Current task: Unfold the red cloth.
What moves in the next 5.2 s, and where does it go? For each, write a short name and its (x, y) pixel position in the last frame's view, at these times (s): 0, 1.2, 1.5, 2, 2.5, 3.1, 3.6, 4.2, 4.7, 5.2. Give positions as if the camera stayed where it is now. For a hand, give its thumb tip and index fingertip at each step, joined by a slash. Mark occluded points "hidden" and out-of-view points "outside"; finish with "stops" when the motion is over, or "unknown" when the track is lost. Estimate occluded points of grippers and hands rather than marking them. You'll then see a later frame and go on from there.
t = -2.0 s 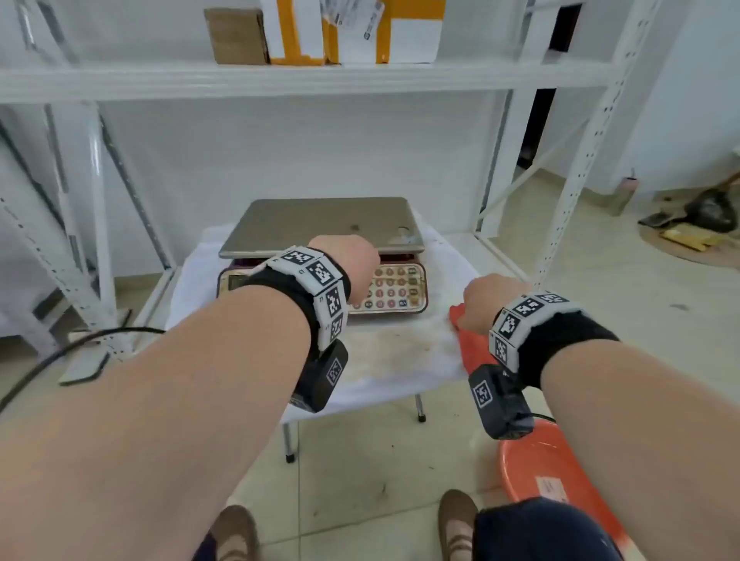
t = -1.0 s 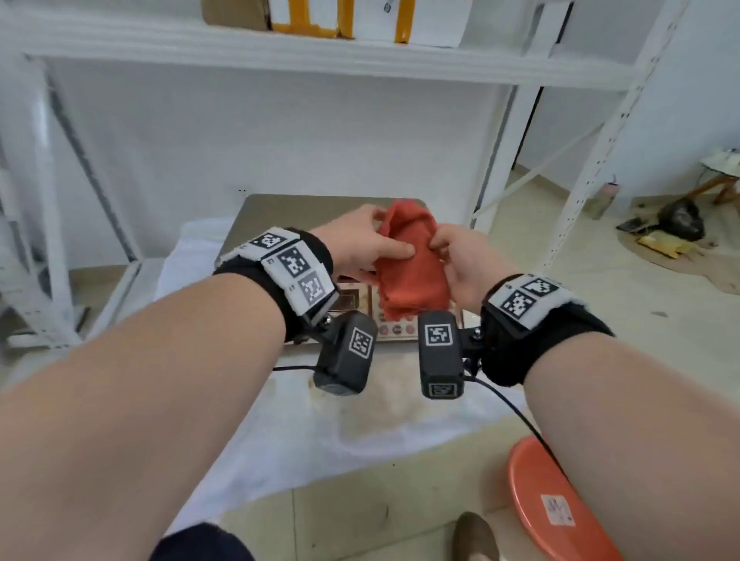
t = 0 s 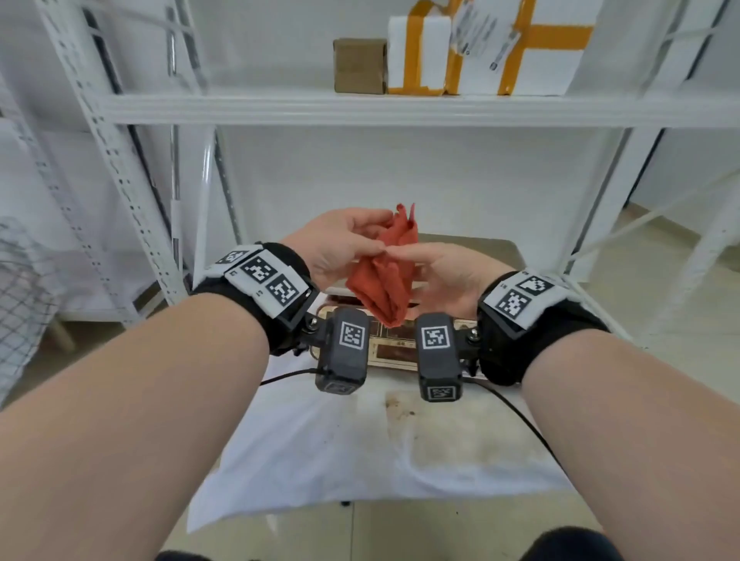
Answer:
red cloth: (385, 272) (470, 285) (468, 284) (446, 284) (450, 266) (447, 289) (452, 294) (451, 266) (451, 289) (460, 292)
left hand: (382, 252)/(397, 219) (488, 285)/(473, 271) (428, 259)/(447, 255) (380, 248)/(389, 249) (420, 267)/(420, 284) (438, 248)/(456, 258) (462, 226)/(468, 258) (442, 227)/(473, 220) (448, 265)/(445, 273) (491, 278)/(467, 276)
right hand: (381, 253)/(371, 255) (478, 262)/(453, 263) (501, 276)/(502, 270) (500, 259)/(483, 275) (477, 228)/(446, 238) (457, 241)/(434, 247) (455, 236)/(427, 241) (472, 235)/(451, 307) (459, 261)/(440, 274) (495, 251)/(462, 258)

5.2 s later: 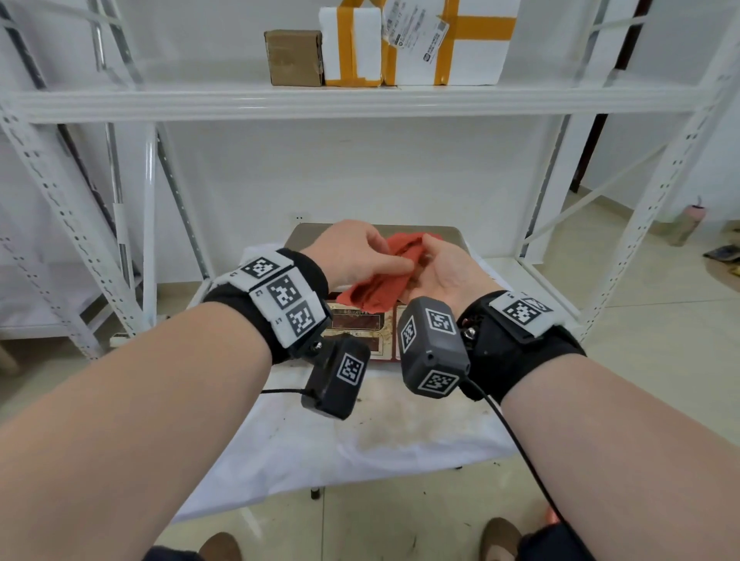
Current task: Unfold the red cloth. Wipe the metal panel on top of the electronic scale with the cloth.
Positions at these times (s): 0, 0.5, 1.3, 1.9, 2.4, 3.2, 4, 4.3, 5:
red cloth: (387, 278) (395, 280) (404, 287) (398, 274) (395, 279) (499, 270) (438, 278) (470, 274) (453, 270)
left hand: (414, 262)/(394, 262) (405, 261)/(390, 274) (403, 254)/(412, 263) (392, 237)/(397, 237) (386, 258)/(389, 255) (405, 263)/(405, 256) (374, 284)/(392, 284) stops
right hand: (419, 236)/(387, 245) (406, 259)/(385, 261) (427, 226)/(386, 248) (425, 237)/(393, 258) (407, 252)/(393, 266) (495, 242)/(495, 249) (434, 270)/(437, 281) (467, 276)/(470, 276) (456, 290)/(451, 292)

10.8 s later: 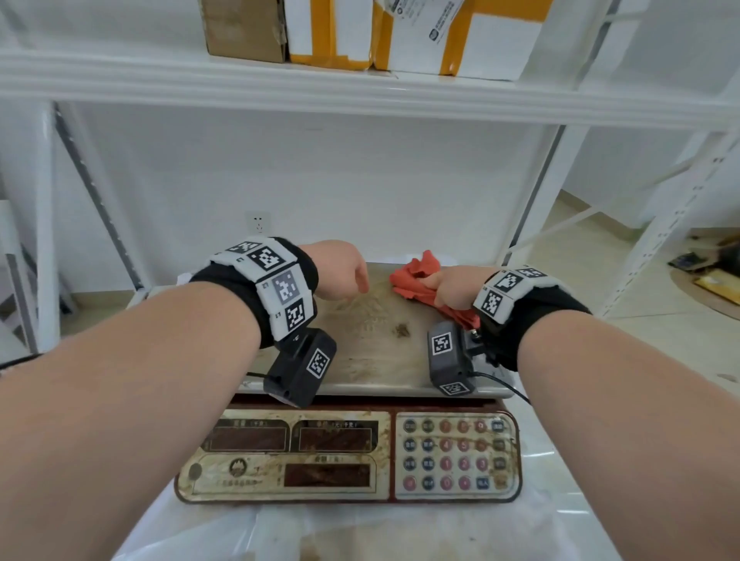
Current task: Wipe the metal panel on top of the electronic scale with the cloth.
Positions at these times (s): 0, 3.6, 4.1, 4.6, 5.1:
red cloth: (422, 281) (477, 315) (456, 306) (432, 316) (428, 324)
left hand: (360, 284)/(372, 287) (359, 363)/(368, 368) (343, 372)/(362, 376) (345, 370)/(361, 377) (344, 378)/(361, 379)
right hand: (436, 294)/(421, 278) (469, 340)/(468, 322) (448, 322)/(450, 308) (440, 328)/(426, 317) (441, 343)/(422, 329)

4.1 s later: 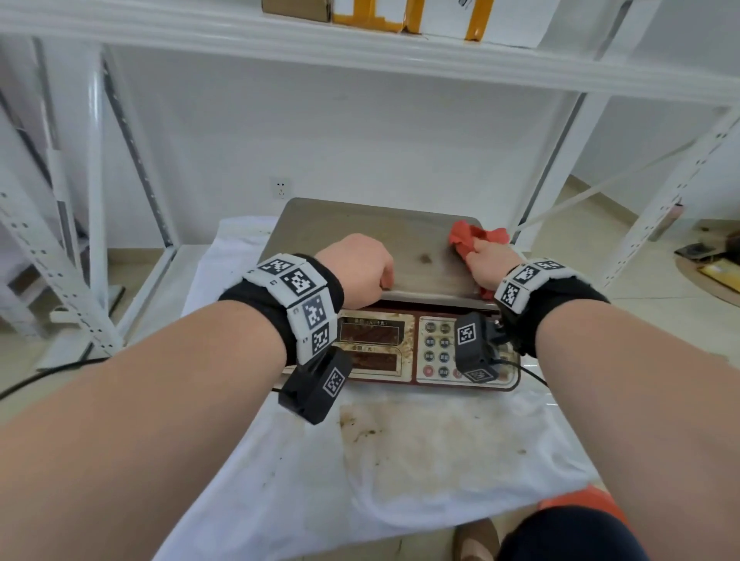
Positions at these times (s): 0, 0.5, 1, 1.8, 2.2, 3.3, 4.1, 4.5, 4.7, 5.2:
red cloth: (472, 239) (451, 246) (447, 252) (488, 253) (483, 255) (488, 254) (443, 259) (445, 258) (484, 256) (465, 252)
left hand: (378, 277)/(392, 285) (379, 277)/(391, 286) (378, 283)/(391, 287) (379, 290)/(389, 286) (379, 290)/(390, 287) (380, 290)/(389, 286) (378, 294)/(387, 287) (378, 292)/(388, 287) (381, 278)/(390, 273) (275, 243)/(267, 267)
right hand: (464, 251)/(465, 244) (458, 253)/(445, 248) (458, 265)/(441, 258) (477, 278)/(479, 253) (484, 274)/(478, 255) (484, 283)/(483, 261) (444, 278)/(440, 252) (445, 282)/(443, 261) (422, 275)/(429, 272) (459, 275)/(457, 251)

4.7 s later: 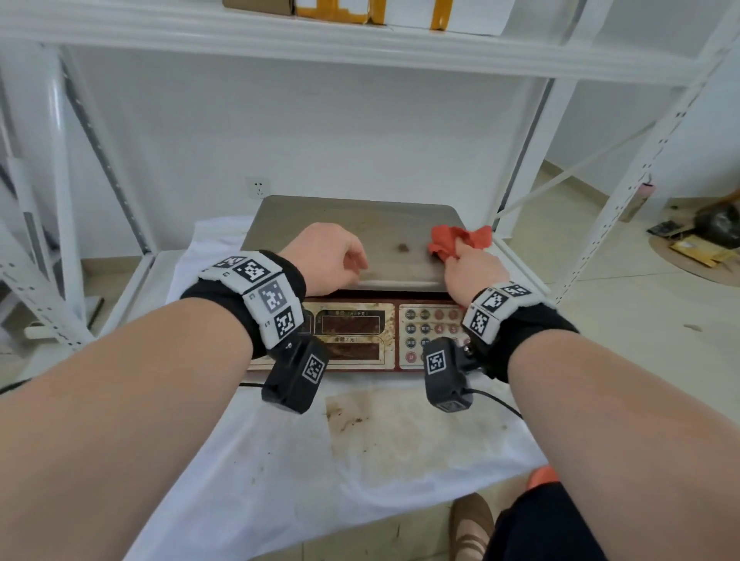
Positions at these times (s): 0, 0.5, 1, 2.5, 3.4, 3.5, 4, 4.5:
red cloth: (457, 241) (440, 239) (441, 238) (463, 235) (423, 245) (472, 239) (464, 240) (459, 237)
left hand: (358, 268)/(367, 263) (250, 240)/(245, 265) (236, 237)/(246, 278) (302, 255)/(281, 239) (328, 301)/(294, 247) (326, 301)/(291, 248) stops
right hand: (399, 263)/(406, 261) (436, 262)/(432, 238) (438, 262)/(437, 238) (477, 259)/(467, 248) (432, 263)/(420, 240) (460, 268)/(456, 241) (462, 267)/(457, 244) (454, 268)/(447, 238)

